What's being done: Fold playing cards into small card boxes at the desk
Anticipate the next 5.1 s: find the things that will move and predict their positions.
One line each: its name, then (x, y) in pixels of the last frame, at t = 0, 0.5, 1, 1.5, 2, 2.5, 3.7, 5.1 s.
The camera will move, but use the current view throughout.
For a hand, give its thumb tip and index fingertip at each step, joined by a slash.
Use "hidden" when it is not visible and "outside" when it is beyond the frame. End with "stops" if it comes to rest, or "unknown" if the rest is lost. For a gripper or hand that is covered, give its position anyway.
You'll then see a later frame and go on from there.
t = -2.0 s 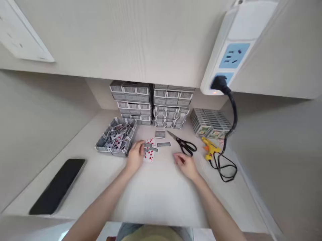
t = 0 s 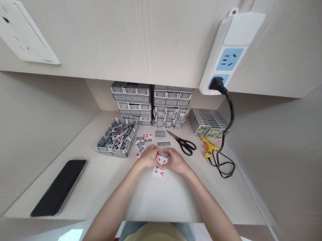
red diamond playing card: (160, 166) (163, 161) (165, 151) (160, 143) (154, 142) (154, 142) (165, 150) (158, 150)
black-handled scissors: (182, 143) (182, 143) (181, 143) (175, 149) (179, 144) (182, 143) (178, 144) (172, 147)
left hand: (161, 169)/(160, 156) (166, 155)/(163, 157) (160, 150)/(160, 152) (159, 146)/(157, 145) (153, 140)/(152, 142) (153, 141)/(152, 147) (158, 147)/(162, 146) (156, 146)/(157, 142)
right hand: (163, 170)/(164, 154) (165, 159)/(167, 159) (186, 149)/(183, 145) (180, 152)/(184, 149) (186, 151)/(180, 140) (190, 150)/(178, 142) (173, 153)/(173, 145) (170, 153)/(168, 149)

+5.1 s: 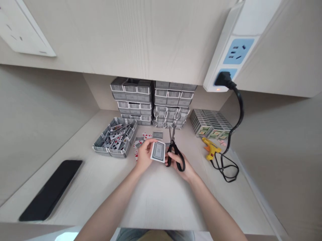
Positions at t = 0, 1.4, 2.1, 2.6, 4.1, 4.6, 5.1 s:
red diamond playing card: (158, 151) (147, 138) (151, 139) stops
black-handled scissors: (173, 147) (166, 160) stops
left hand: (156, 146)/(158, 143) (146, 139)/(150, 144) (149, 140)/(152, 148) (151, 141)/(153, 149) stops
right hand: (170, 155)/(169, 150) (167, 163)/(163, 166) (166, 163)/(162, 167) (166, 163)/(162, 166) (164, 165)/(162, 167) stops

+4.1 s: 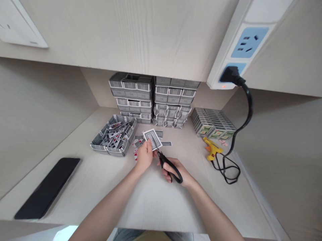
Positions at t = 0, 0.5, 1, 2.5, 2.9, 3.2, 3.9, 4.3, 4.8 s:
left hand: (151, 141)/(153, 150) (150, 141)/(153, 150) (150, 140)/(154, 150) (150, 141)/(154, 150) (150, 140)/(154, 150) (151, 141)/(154, 151) (147, 138)/(150, 143) stops

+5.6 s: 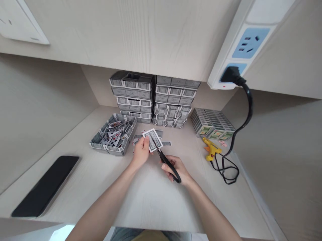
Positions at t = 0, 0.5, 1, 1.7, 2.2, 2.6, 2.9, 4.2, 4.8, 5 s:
red diamond playing card: (153, 140) (153, 140) (153, 142) (154, 143) (155, 143) (155, 149) (157, 148) (164, 143) (161, 141) (161, 141)
black-handled scissors: (165, 159) (165, 159) (165, 161) (164, 161) (165, 161) (166, 160) (175, 149) (178, 145) stops
left hand: (149, 137)/(151, 144) (149, 137)/(151, 144) (147, 136)/(150, 141) (148, 138)/(151, 141) (149, 138)/(151, 144) (153, 141)/(154, 148) (154, 142)/(155, 149) (164, 156)/(165, 148) (162, 152)/(164, 147) (160, 151)/(163, 147)
right hand: (161, 166)/(160, 164) (160, 168)/(160, 164) (161, 168)/(160, 164) (159, 169)/(159, 165) (160, 169)/(160, 165) (160, 166)/(161, 163) (170, 152)/(170, 153) (182, 150)/(180, 147) (211, 128)/(207, 124) (209, 128)/(207, 126)

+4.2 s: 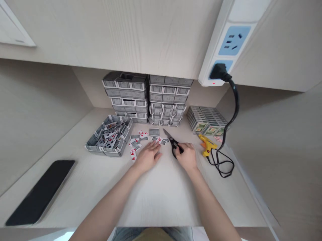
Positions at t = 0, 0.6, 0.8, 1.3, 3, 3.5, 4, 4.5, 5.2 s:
green playing card pack: (200, 127) (200, 127) (199, 125) (200, 123) (165, 150) (165, 151) (165, 151) (165, 152) (157, 153)
yellow hot glue gun: (208, 145) (208, 145) (208, 145) (208, 145) (210, 139) hidden hidden hidden (206, 145)
left hand: (161, 154)/(162, 147) (159, 151)/(161, 146) (157, 150)/(160, 146) (157, 150)/(161, 146) (164, 150)/(164, 149) (165, 151)/(165, 149) (164, 150)/(164, 150) (164, 150)/(165, 150) (150, 137)/(157, 143)
right hand: (178, 148)/(177, 145) (206, 124)/(202, 121) (204, 125)/(202, 123) (201, 127)/(200, 124) (211, 145)/(222, 141) unknown

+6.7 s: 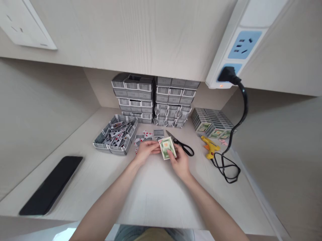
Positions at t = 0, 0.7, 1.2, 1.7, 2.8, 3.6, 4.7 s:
right hand: (169, 151)/(172, 145) (174, 148)/(170, 148) (175, 146)/(171, 146) (172, 148)/(171, 145) (169, 151)/(168, 149) (167, 151)/(167, 149) (173, 146)/(171, 143)

